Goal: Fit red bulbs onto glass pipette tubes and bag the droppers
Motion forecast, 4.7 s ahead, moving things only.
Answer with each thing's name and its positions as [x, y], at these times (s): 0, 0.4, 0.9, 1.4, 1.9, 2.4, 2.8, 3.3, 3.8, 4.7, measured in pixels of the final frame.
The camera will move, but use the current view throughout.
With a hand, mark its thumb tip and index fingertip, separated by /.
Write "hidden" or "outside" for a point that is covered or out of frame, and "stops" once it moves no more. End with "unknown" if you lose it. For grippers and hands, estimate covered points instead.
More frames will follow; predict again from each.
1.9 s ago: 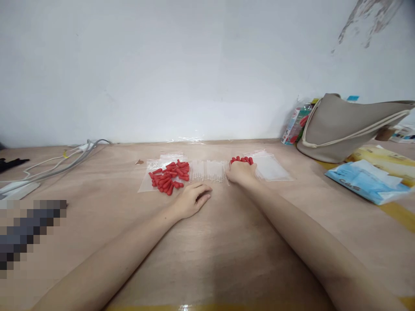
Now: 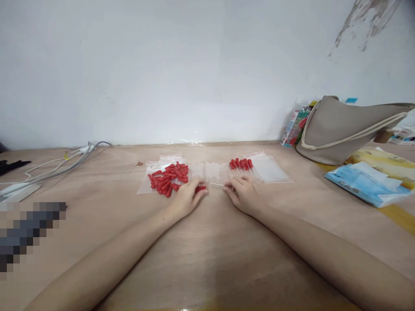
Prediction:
red rubber bulb: [201, 187] [203, 189] [206, 191] [209, 197] [207, 192] [209, 197] [209, 198] [246, 165] [247, 165] [250, 163]
glass pipette tube: [218, 185] [215, 186] [215, 190] [217, 195] [216, 193] [216, 196] [216, 196] hidden hidden hidden
left hand: [206, 190]/[205, 186] [207, 192]/[209, 190] [208, 194]/[212, 189] [209, 198]/[213, 195] [210, 196]/[212, 191] [212, 200]/[214, 197] [214, 200]/[216, 195] [207, 195]/[208, 191] [207, 195]/[208, 193] [191, 177]/[192, 177]
right hand: [226, 187]/[226, 189] [225, 189]/[218, 187] [222, 193]/[217, 190] [224, 194]/[219, 194] [224, 193]/[218, 192] [223, 197]/[218, 197] [220, 198]/[216, 197] [244, 168]/[243, 170] [243, 167]/[242, 166] [231, 168]/[233, 172]

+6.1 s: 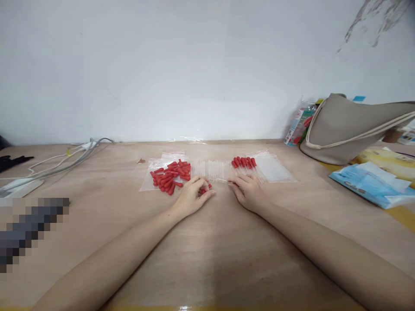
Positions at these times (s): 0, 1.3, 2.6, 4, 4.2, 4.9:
red rubber bulb: [205, 188] [208, 194] [211, 197] hidden hidden hidden
glass pipette tube: [224, 181] [220, 193] [219, 197] hidden hidden hidden
glass pipette tube: hidden hidden hidden hidden [226, 168] [215, 193]
left hand: [214, 193]/[208, 192] [213, 197]/[214, 195] [214, 199]/[217, 195] [211, 193]/[212, 189] [202, 182]/[201, 182] [187, 160]/[189, 160]
right hand: [232, 184]/[228, 182] [229, 193]/[224, 195] [221, 197]/[223, 201] [235, 167]/[235, 169] [234, 173]/[235, 174] [222, 194]/[225, 192]

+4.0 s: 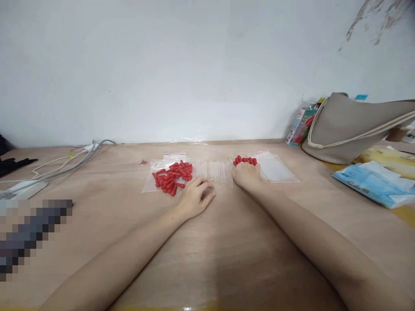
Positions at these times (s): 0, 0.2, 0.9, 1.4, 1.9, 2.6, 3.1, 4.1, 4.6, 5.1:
red rubber bulb: hidden hidden [190, 159] [206, 191] [206, 188] [210, 196] [210, 198] [254, 162] [253, 160] hidden
glass pipette tube: hidden [228, 169] [217, 194] [222, 185] [219, 190] [219, 196] [218, 197] hidden hidden hidden
left hand: [213, 193]/[214, 189] [204, 183]/[203, 182] [188, 161]/[190, 161] [210, 193]/[209, 189] [210, 192]/[211, 191] [212, 198]/[214, 198] [213, 200]/[215, 200] [210, 195]/[211, 185] [210, 195]/[212, 187] [211, 195]/[213, 188]
right hand: [237, 167]/[236, 169] [236, 173]/[237, 175] [224, 195]/[227, 193] [230, 189]/[227, 187] [225, 194]/[221, 195] [225, 196]/[222, 197] [222, 196]/[224, 201] [252, 165]/[252, 172] [247, 168]/[250, 176] [243, 166]/[248, 172]

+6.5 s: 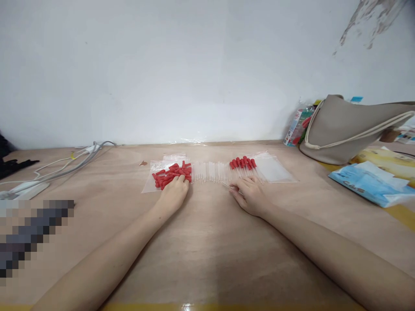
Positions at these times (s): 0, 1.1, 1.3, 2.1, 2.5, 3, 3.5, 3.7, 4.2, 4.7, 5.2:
red rubber bulb: hidden [212, 194] [210, 189] [212, 194] [211, 196] [211, 202] [210, 197] [224, 169] [242, 162] hidden hidden
glass pipette tube: [225, 185] [225, 187] [222, 188] [220, 194] [220, 196] [221, 201] [219, 197] [234, 175] hidden hidden hidden
left hand: [180, 187]/[185, 190] [214, 195]/[215, 195] [211, 191]/[213, 190] [213, 195]/[216, 195] [215, 197]/[215, 198] [217, 204]/[217, 204] [214, 200]/[216, 195] [211, 198]/[213, 185] [211, 198]/[214, 195] stops
right hand: [233, 190]/[232, 188] [231, 189]/[228, 189] [230, 190]/[226, 190] [228, 196]/[223, 197] [226, 196]/[222, 197] [223, 200]/[224, 205] [223, 197]/[221, 202] [236, 176]/[234, 179] [239, 166]/[240, 170] [236, 167]/[242, 171] [231, 171]/[233, 173]

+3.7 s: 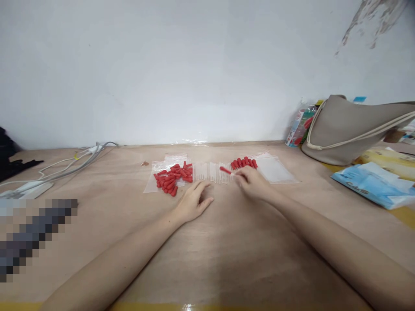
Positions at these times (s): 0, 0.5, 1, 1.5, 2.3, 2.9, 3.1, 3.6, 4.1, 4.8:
red rubber bulb: [225, 170] [243, 163] hidden hidden hidden hidden hidden hidden hidden hidden
red rubber bulb: hidden hidden hidden hidden hidden hidden hidden [210, 190] [209, 191] [211, 200]
glass pipette tube: hidden hidden hidden hidden [229, 169] [229, 190] [227, 185] [224, 189] [220, 192] [221, 197]
left hand: [212, 198]/[214, 186] [212, 199]/[215, 196] [212, 199]/[215, 196] [213, 199]/[215, 196] [193, 182]/[194, 180] [191, 183]/[191, 182] [192, 185]/[196, 185] [212, 195]/[208, 196] [212, 193]/[215, 190] [215, 201]/[217, 200]
right hand: [237, 177]/[235, 180] [240, 167]/[241, 170] [237, 168]/[243, 172] [233, 171]/[234, 174] [231, 170]/[233, 172] [239, 193]/[234, 193] [239, 191]/[232, 189] [232, 191]/[230, 191] [228, 194]/[226, 195] [229, 197]/[224, 198]

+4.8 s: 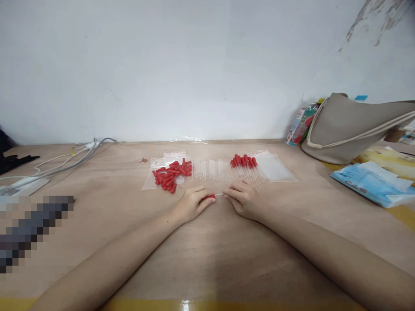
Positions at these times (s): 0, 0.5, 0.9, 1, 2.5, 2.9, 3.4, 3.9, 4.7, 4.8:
red rubber bulb: hidden hidden hidden hidden hidden hidden hidden [185, 151] [205, 188] [205, 188]
glass pipette tube: hidden hidden hidden hidden hidden [221, 172] [220, 187] [220, 188] [216, 188] [216, 189]
left hand: [214, 198]/[216, 198] [215, 200]/[216, 198] [216, 201]/[217, 199] [216, 201]/[217, 199] [212, 196]/[213, 191] [211, 195]/[212, 192] [187, 160]/[182, 161] [189, 152]/[188, 154] [209, 190]/[209, 189] [209, 190]/[209, 190]
right hand: [229, 195]/[223, 195] [227, 198]/[226, 201] [221, 197]/[224, 201] [221, 197]/[224, 200] [232, 168]/[232, 169] [227, 177]/[230, 179] [228, 191]/[224, 190] [227, 191]/[224, 191] [224, 193]/[220, 193] [223, 194]/[219, 194]

